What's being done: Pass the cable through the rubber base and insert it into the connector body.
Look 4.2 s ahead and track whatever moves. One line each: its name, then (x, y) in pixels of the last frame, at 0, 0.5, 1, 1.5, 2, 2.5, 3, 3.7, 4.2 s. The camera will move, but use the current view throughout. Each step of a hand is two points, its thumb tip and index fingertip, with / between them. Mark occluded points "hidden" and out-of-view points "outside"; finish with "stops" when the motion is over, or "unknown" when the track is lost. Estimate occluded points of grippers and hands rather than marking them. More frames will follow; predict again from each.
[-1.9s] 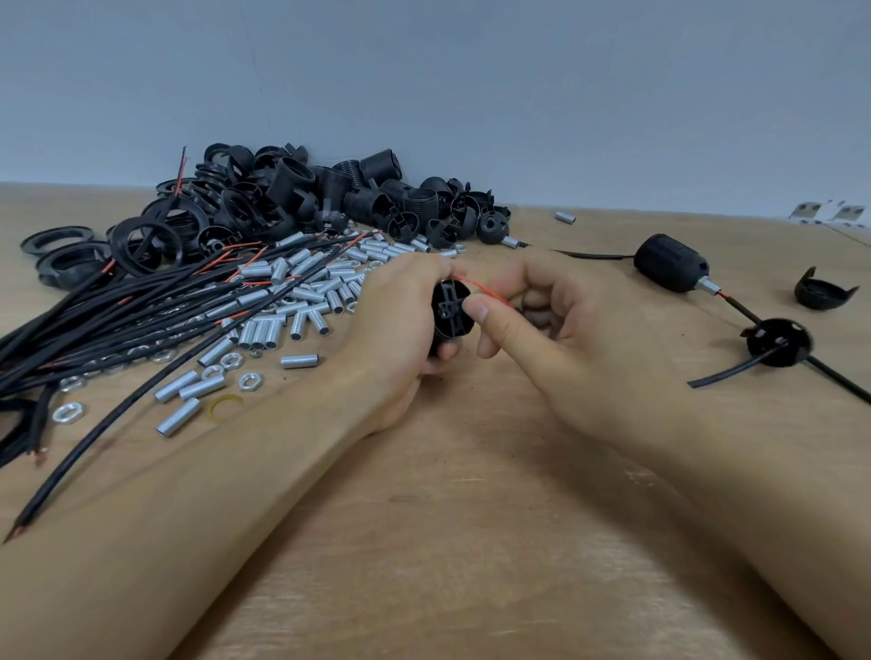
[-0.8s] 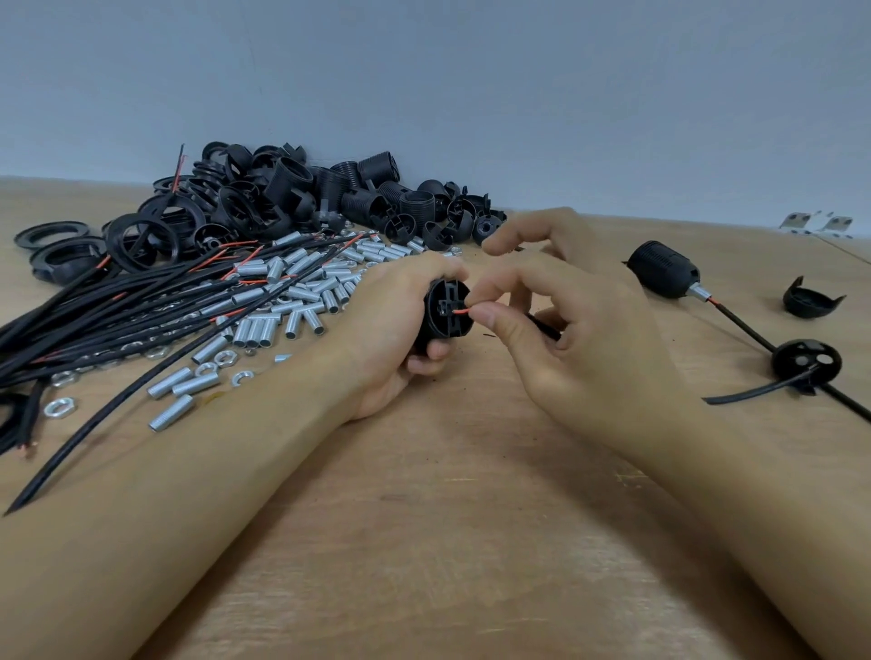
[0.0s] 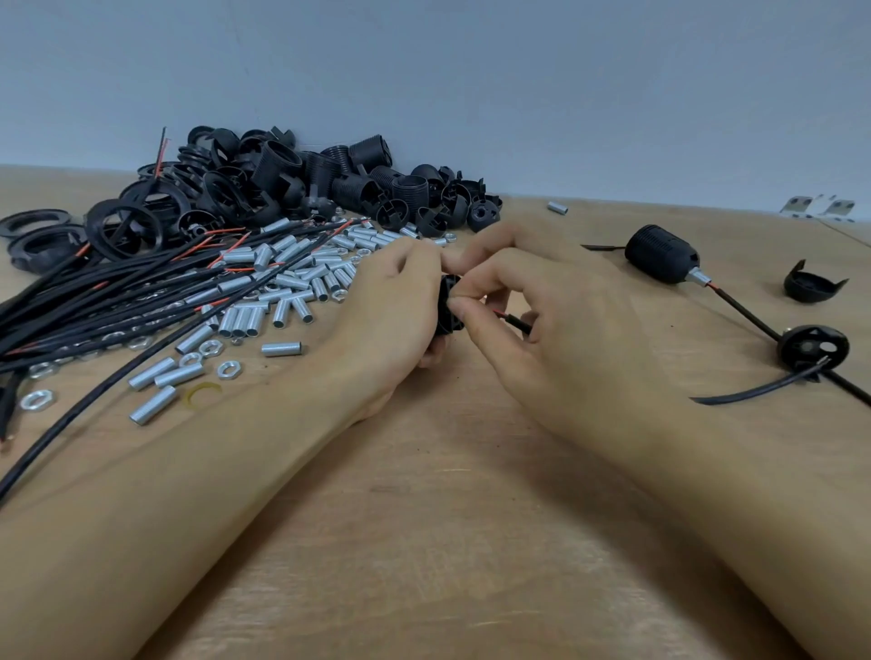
black threaded socket body: (446, 305) (444, 298) (425, 288) (425, 288) (387, 312) (268, 265) (271, 266) (265, 260) (267, 224)
short black cable with red wires: (710, 400) (662, 392) (634, 382) (637, 379) (583, 369) (480, 337) (484, 338) (487, 337) (487, 294)
black domed base cap with metal tube: (812, 348) (812, 348) (812, 348) (774, 359) (651, 308) (659, 280) (640, 284) (649, 298) (682, 288)
left hand: (434, 249)/(473, 279) (441, 228)/(451, 267) (421, 220)/(427, 259) (457, 220)/(440, 261) (438, 338)/(440, 342) (328, 306)/(328, 307) (331, 303)/(332, 303) (330, 296)/(331, 296) (347, 245)/(344, 248)
right hand: (464, 301)/(469, 313) (629, 354)/(599, 332) (675, 281)/(693, 296) (740, 344)/(751, 329) (623, 286)/(622, 279) (646, 266)/(639, 264) (641, 271)/(630, 268) (635, 278)/(630, 276) (617, 216)/(584, 291)

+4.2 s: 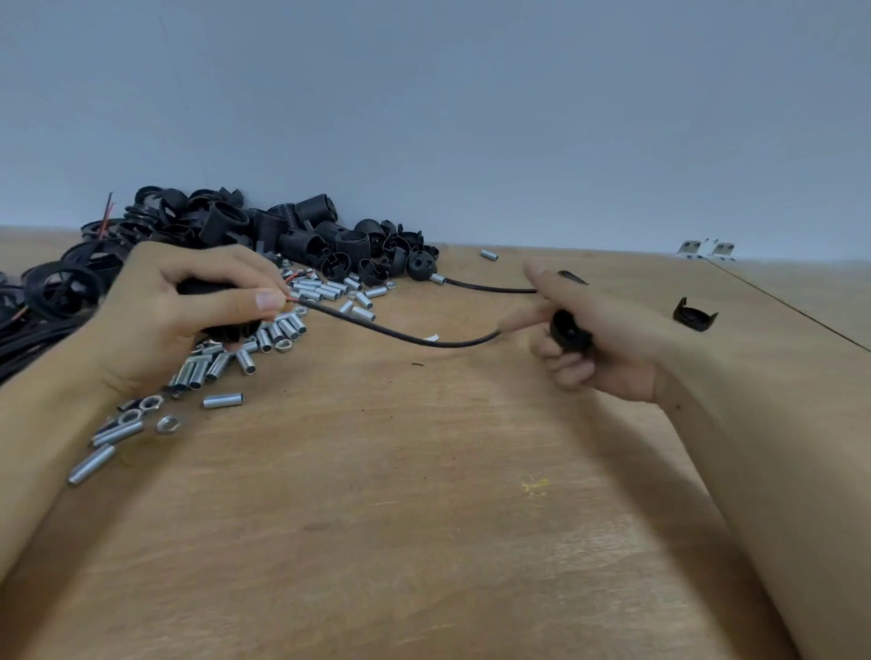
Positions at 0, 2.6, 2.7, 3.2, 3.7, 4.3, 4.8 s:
black threaded socket body: (207, 290) hidden hidden (386, 354) (372, 358) (364, 356) (366, 362)
short black cable with red wires: (415, 340) (415, 293) (411, 291) (391, 285) (399, 278) (463, 285) (481, 314)
black domed base cap with metal tube: (570, 331) (425, 290) (429, 299) (449, 322) (478, 324) (531, 432) (562, 439)
left hand: (282, 305)/(281, 306) (392, 323)/(386, 332) (409, 332)/(402, 339) (406, 352)/(391, 361) (407, 368)/(407, 374) (396, 371)/(387, 377) (400, 372)/(392, 377)
right hand: (523, 269)/(505, 331) (443, 295)/(417, 255) (440, 303)/(418, 265) (451, 295)/(424, 310) (469, 293)/(452, 305) (464, 315)/(460, 339) (513, 224)/(464, 288)

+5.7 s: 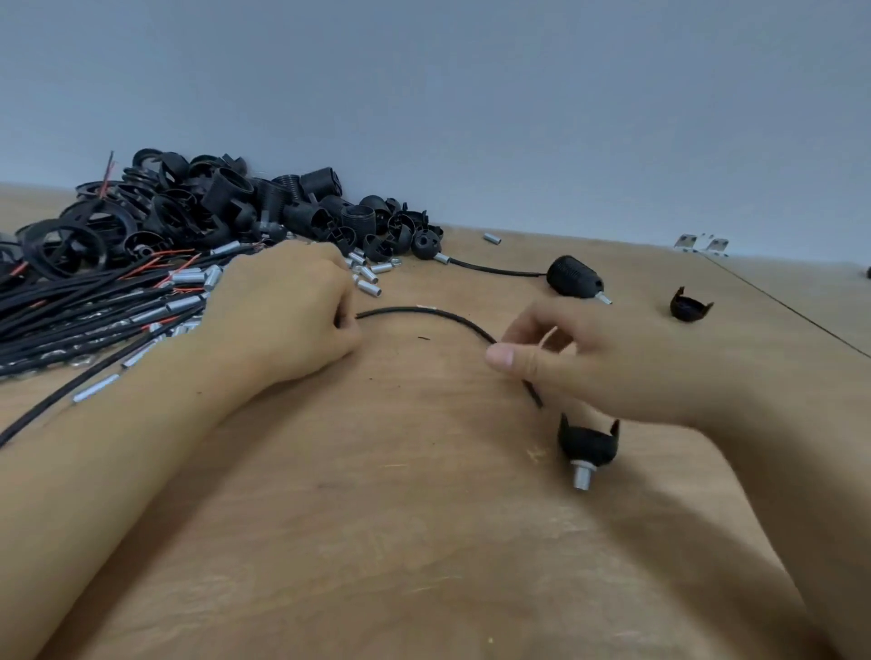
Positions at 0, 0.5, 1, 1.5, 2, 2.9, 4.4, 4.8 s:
black threaded socket body: (326, 305) (237, 233) (262, 242) (339, 280) (355, 296) (359, 298) (285, 299) (301, 296)
short black cable with red wires: (456, 318) (383, 209) (397, 170) (308, 114) (336, 97) (348, 121) (465, 237) (513, 226)
black domed base cap with metal tube: (588, 444) (561, 351) (516, 338) (454, 320) (448, 321) (438, 307) (593, 189) (669, 135)
left hand: (355, 311)/(341, 326) (271, 217)/(277, 233) (287, 193)/(304, 209) (366, 233)/(386, 246) (392, 251)/(404, 270) (403, 260)/(411, 279) (342, 280)/(334, 293) (362, 302)/(363, 312)
right hand: (493, 345)/(509, 358) (532, 250)/(574, 305) (443, 292)/(470, 298) (402, 275)/(383, 300) (464, 359)/(392, 268) (432, 329)/(400, 231) (623, 160)/(646, 182) (700, 81)/(742, 117)

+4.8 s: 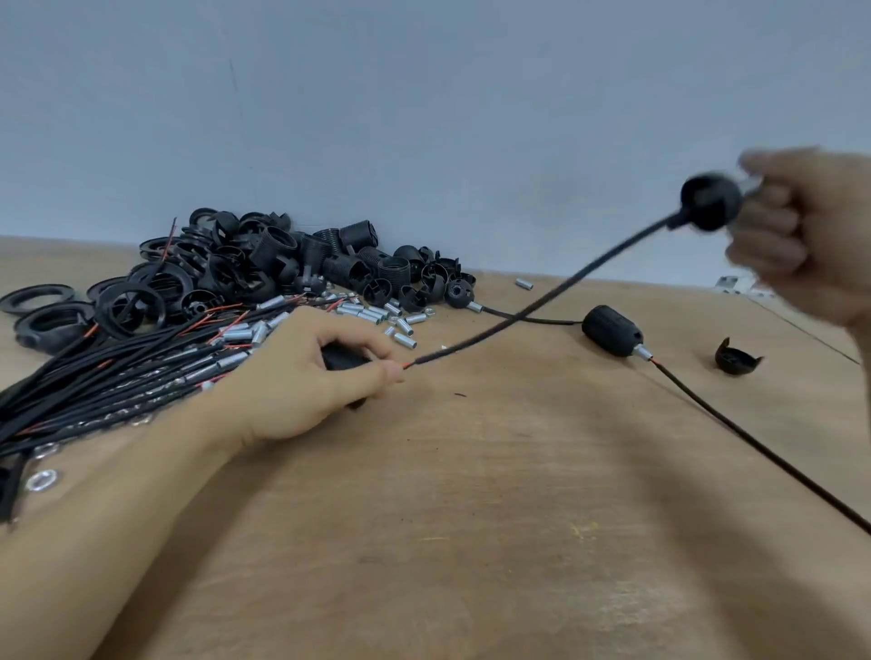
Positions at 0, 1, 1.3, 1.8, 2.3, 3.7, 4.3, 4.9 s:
black threaded socket body: (344, 363) (382, 375) (384, 379) (377, 372) (383, 377) (381, 382) (410, 358) (410, 374)
short black cable with red wires: (551, 294) (662, 377) (607, 396) (592, 414) (583, 406) (481, 396) (509, 418) (499, 427)
black domed base cap with metal tube: (709, 201) (450, 378) (467, 375) (442, 372) (417, 390) (418, 392) (443, 370) (437, 379)
left hand: (403, 369)/(402, 378) (420, 378)/(425, 384) (419, 357)/(419, 375) (377, 340)/(409, 343) (356, 312)/(380, 298) (373, 309)/(400, 335) (413, 291)/(414, 338) (401, 310)/(410, 335)
right hand: (739, 150)/(788, 188) (430, 330)/(431, 311) (421, 396)/(417, 342) (421, 390)/(396, 338) (404, 409)/(402, 359) (409, 415)/(398, 372) (447, 392)/(430, 344) (435, 389)/(418, 363)

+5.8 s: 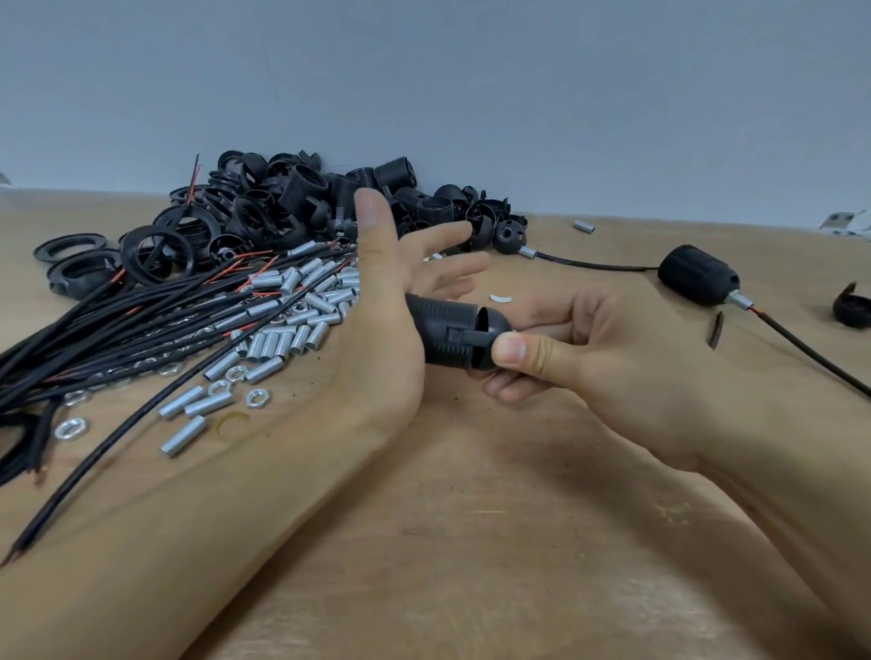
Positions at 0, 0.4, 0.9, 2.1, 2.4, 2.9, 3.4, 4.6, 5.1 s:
black threaded socket body: (442, 332) (454, 337) (471, 337) (472, 268) (498, 264) (494, 287) (501, 281) (523, 259) (596, 238)
short black cable with red wires: (716, 331) (726, 356) (745, 361) (799, 385) (858, 376) (822, 394) (825, 387) (854, 378) outside
black domed base cap with metal tube: (491, 340) (492, 345) (495, 339) (521, 289) (548, 286) (541, 306) (553, 295) (563, 277) (631, 251)
black plastic ring: (155, 254) (155, 254) (155, 254) (429, 213) (441, 292) (460, 270) (461, 274) (495, 256) (575, 237)
left hand: (363, 202)/(486, 227) (370, 212)/(496, 228) (473, 236)/(505, 282) (417, 235)/(416, 182) (443, 259)/(447, 230) (453, 264)/(469, 240) (458, 229)/(497, 235) (446, 237)/(479, 221) (478, 284)/(482, 258)
right hand: (485, 346)/(467, 339) (491, 357)/(467, 345) (481, 377)/(459, 350) (487, 314)/(504, 285) (510, 327)/(512, 265) (494, 335)/(517, 294) (503, 331)/(523, 268) (512, 297)/(530, 263) (582, 268)/(598, 243)

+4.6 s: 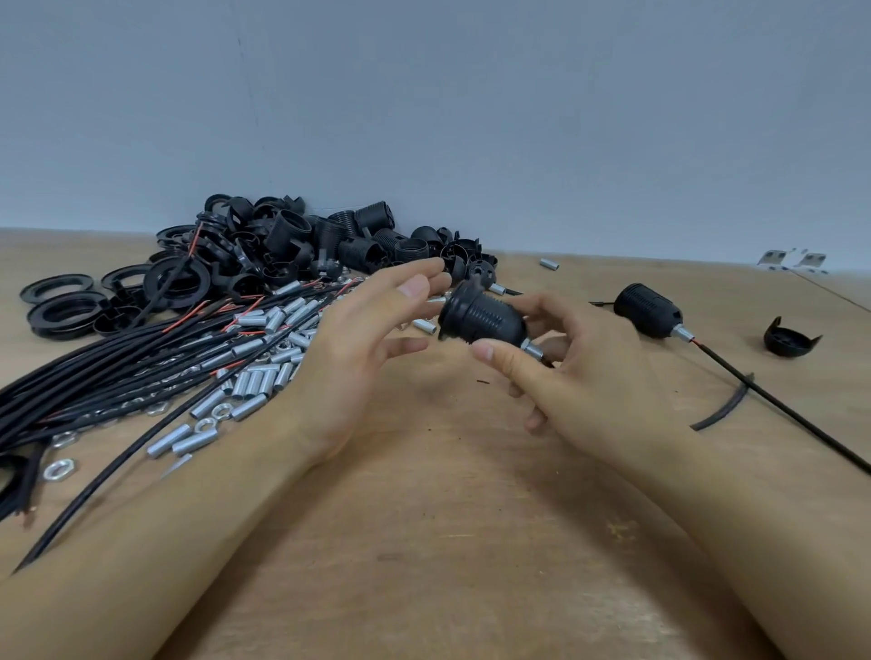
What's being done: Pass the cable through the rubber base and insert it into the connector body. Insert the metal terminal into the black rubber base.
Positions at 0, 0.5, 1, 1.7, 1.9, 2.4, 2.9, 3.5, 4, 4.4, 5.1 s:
black threaded socket body: (475, 316) (544, 290) (443, 368) stops
short black cable with red wires: (717, 415) (777, 420) (610, 419) (541, 412) stops
black domed base cap with metal tube: (510, 329) (574, 300) (475, 377) stops
black plastic ring: (456, 309) (529, 286) (423, 362) stops
assembled black socket with cable: (648, 310) (648, 310) (639, 300) (486, 302) (489, 307) (490, 308) (497, 312) (502, 282) (465, 317) (464, 315) (452, 321)
black plastic ring: (67, 310) (67, 310) (67, 310) (67, 310) (67, 310) (67, 310) (34, 324) (273, 224) (419, 306) (412, 310) (396, 321)
left hand: (416, 288)/(447, 270) (448, 325)/(450, 303) (462, 355)/(463, 326) (221, 288)/(207, 264) (190, 282)/(158, 297) (165, 278)/(156, 234) (153, 286)/(117, 302) (317, 254)/(308, 219) (437, 337)/(417, 256) (422, 320)/(439, 263) (400, 258)/(454, 329)
right hand: (476, 339)/(491, 309) (540, 309)/(553, 287) (603, 293)/(623, 268) (513, 323)/(496, 272) (516, 330)/(500, 279) (516, 332)/(500, 280) (517, 334)/(502, 284) (521, 314)/(514, 260) (487, 342)/(471, 283) (495, 337)/(474, 282) (492, 344)/(467, 292)

